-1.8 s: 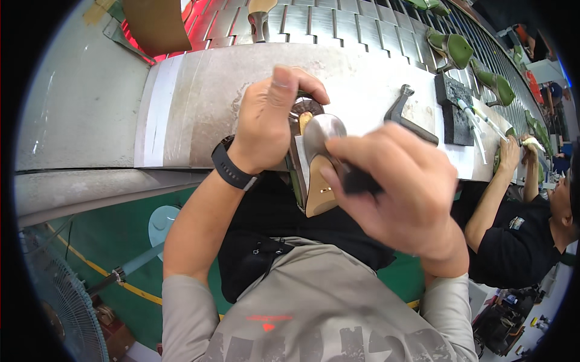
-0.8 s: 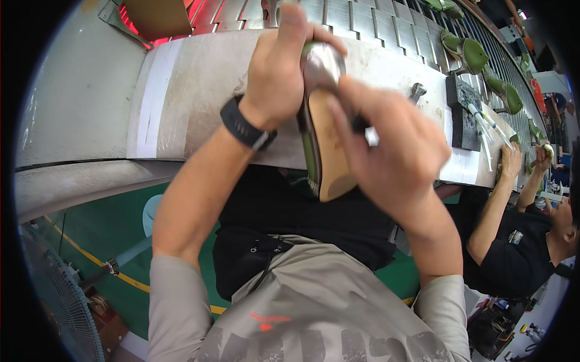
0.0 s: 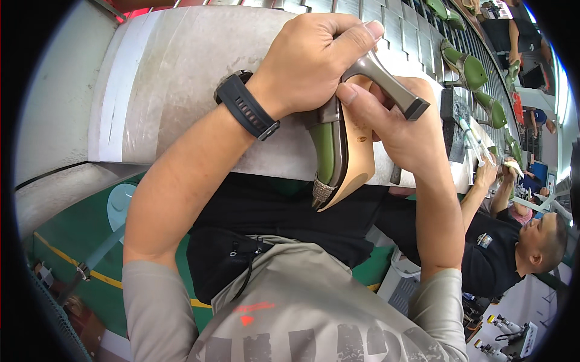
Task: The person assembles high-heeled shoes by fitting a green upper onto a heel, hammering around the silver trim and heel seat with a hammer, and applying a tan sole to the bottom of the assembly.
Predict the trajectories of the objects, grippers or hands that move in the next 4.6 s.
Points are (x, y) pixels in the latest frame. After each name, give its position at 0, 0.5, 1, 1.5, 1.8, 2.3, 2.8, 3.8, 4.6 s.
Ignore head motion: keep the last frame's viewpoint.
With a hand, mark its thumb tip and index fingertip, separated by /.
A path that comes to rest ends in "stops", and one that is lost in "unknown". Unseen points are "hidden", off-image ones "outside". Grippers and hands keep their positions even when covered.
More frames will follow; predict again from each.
green high-heeled shoe on last with silver heel and tan sole: (339, 127) (345, 130) (344, 129) (348, 127) (346, 122) (303, 118) (303, 116) (306, 114) (320, 104)
left hand: (376, 30)/(369, 50) (373, 26)/(370, 44) (381, 29)/(372, 47) (382, 29)/(372, 46) (370, 59)/(360, 39) (292, 162)/(295, 107) (302, 167)/(299, 111) (292, 135)/(305, 68) (328, 128)/(319, 69)
right hand: (339, 92)/(355, 109) (351, 118)/(383, 128) (342, 101)/(369, 116) (358, 138)/(356, 93) (348, 94)/(346, 73) (323, 139)/(339, 76) (319, 125)/(340, 72) (324, 118)/(338, 74) (348, 117)/(346, 66)

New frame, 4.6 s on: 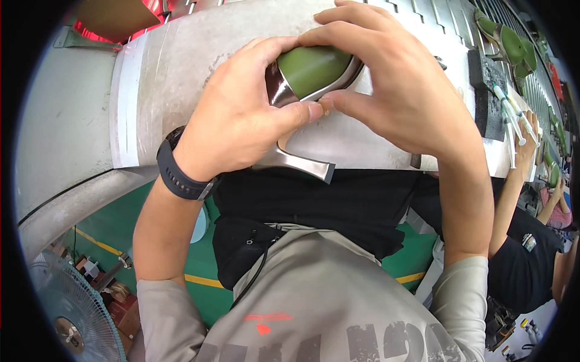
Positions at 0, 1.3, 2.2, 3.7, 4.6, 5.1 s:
green high-heeled shoe on last with silver heel and tan sole: (299, 86) (341, 102) (344, 103) (317, 102) (317, 106) (329, 100)
dark cobbler's hammer: (439, 65) (459, 100) (455, 62) (366, 195) (365, 203) (442, 151)
left hand: (314, 111)/(299, 48) (340, 132)/(349, 45) (337, 138)/(354, 44) (298, 104)/(315, 64) (309, 103)/(320, 63) (349, 103)/(340, 45)
right hand: (335, 94)/(313, 38) (437, 96)/(416, 86) (432, 47)/(418, 46) (330, 183)/(343, 146) (324, 189)/(335, 155) (400, 141)/(403, 107)

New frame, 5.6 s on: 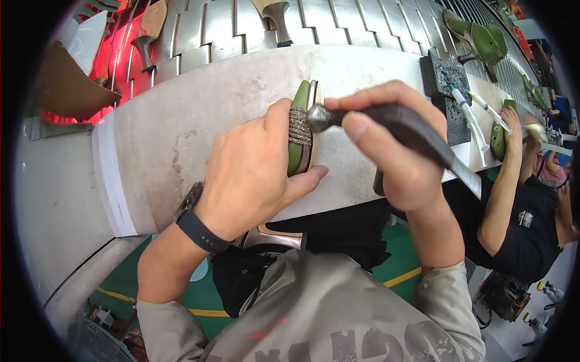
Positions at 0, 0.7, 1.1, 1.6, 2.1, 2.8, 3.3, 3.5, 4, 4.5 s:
green high-heeled shoe on last with silver heel and tan sole: (292, 154) (285, 139) (259, 184) (225, 161) (231, 167) (231, 170) (235, 164) (233, 163) (239, 173) (236, 166)
dark cobbler's hammer: (399, 131) (455, 316) (475, 289) (348, 253) (350, 206) (333, 270) (342, 296) (353, 253) (327, 174) (292, 111)
left hand: (309, 164)/(289, 101) (356, 200)/(363, 104) (333, 224)/(376, 199) (282, 212)/(241, 190) (298, 216)/(246, 202) (264, 209)/(258, 199) (300, 215)/(251, 199) (288, 213)/(255, 199) (277, 217)/(267, 214) (260, 213)/(243, 187)
right hand: (348, 115)/(344, 101) outside/(451, 285) outside/(447, 252) (315, 257)/(310, 234) (340, 212)/(326, 182) (303, 272)/(293, 243) (311, 292)/(300, 276) (338, 275)/(335, 231) (283, 189)/(297, 168) (268, 67)/(263, 66)

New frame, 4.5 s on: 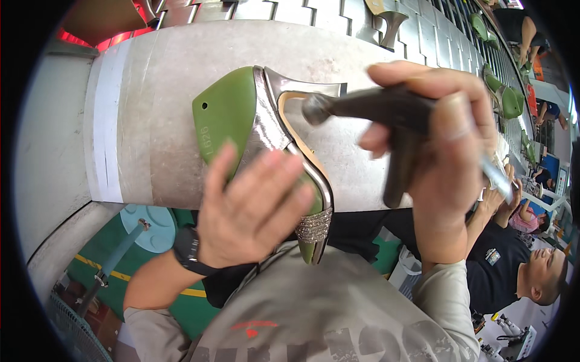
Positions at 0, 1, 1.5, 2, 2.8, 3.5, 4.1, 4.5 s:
green high-heeled shoe on last with silver heel and tan sole: (270, 145) (276, 156) (287, 152) (282, 142) (268, 51) outside stops
dark cobbler's hammer: (399, 118) (382, 110) (407, 171) (418, 181) (415, 145) stops
tan sole with attached metallic heel: outside outside outside outside outside outside (376, 13) (348, 15)
left hand: (290, 205)/(302, 176) (286, 182)/(261, 85) (286, 196)/(340, 112) (296, 194)/(339, 145) outside (311, 26)/(289, 10) (308, 22)/outside outside
right hand: (441, 83)/(401, 65) (394, 38)/(368, 72) (433, 140)/(409, 144) (470, 171)/(428, 156) (374, 193)/(427, 140) (387, 11)/outside (334, 62)/(343, 25) (297, 102)/(300, 71)

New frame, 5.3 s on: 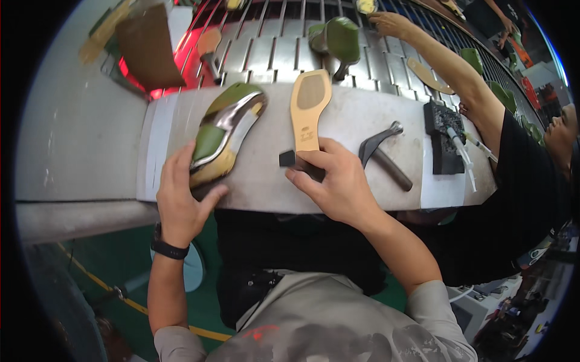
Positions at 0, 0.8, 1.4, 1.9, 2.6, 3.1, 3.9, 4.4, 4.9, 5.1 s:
green shoe last with silver-trimmed upper and glued bottom: (225, 131) (220, 144) (220, 144) (220, 144) (182, 131) (267, 161) (279, 194) (280, 196) (278, 180) (290, 170)
tan sole with attached metallic heel: (308, 118) (297, 136) (302, 195) (300, 206) (346, 149) (359, 241) (259, 268) (259, 270) (281, 249) (296, 236)
left hand: (214, 182)/(193, 139) (209, 176)/(173, 155) (301, 230)/(303, 238) (301, 245)/(299, 248) (156, 112)/(151, 99) (254, 132)/(254, 67) (289, 290)/(307, 145) (290, 296)/(310, 145) (277, 240)/(304, 105) (295, 229)/(316, 103)
right hand: (294, 174)/(297, 159) (310, 138)/(308, 148) (313, 239)/(312, 228) (307, 240)/(301, 237) (339, 157)/(339, 137) (338, 245)/(329, 233) (292, 252)/(273, 250) (290, 251)/(274, 251) (320, 226)/(287, 223) (332, 216)/(294, 213)

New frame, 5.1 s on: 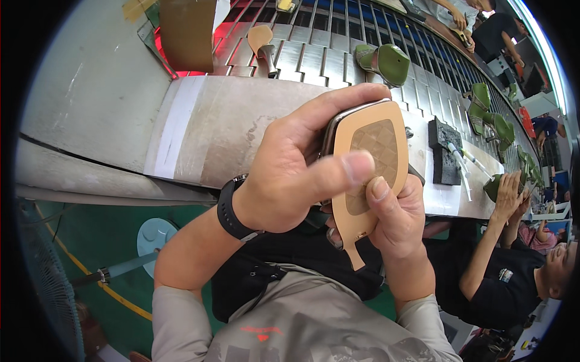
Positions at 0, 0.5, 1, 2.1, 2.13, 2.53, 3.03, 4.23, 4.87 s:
green shoe last with silver-trimmed upper and glued bottom: (333, 145) (343, 154) (343, 150) (285, 187) (285, 186) (295, 137) (296, 131) (297, 130) (269, 108)
tan sole with attached metallic heel: (367, 172) (376, 167) (391, 141) (266, 228) (265, 228) (280, 181) (293, 174) (299, 169) (350, 135)
left hand: (371, 162)/(370, 90) (356, 89)/(384, 86) (370, 89)/(382, 61) (265, 168)/(252, 162) (261, 165)/(249, 160) (255, 180)/(248, 154) (279, 173)/(281, 147) (295, 165)/(295, 147) (338, 132)/(356, 102)
right hand: (377, 177)/(340, 177) (384, 167)/(349, 168) (401, 130)/(369, 130) (275, 244)/(291, 242) (273, 243)/(291, 242) (298, 184)/(309, 177) (315, 169)/(321, 160) (319, 162)/(313, 146) (287, 170)/(280, 176)

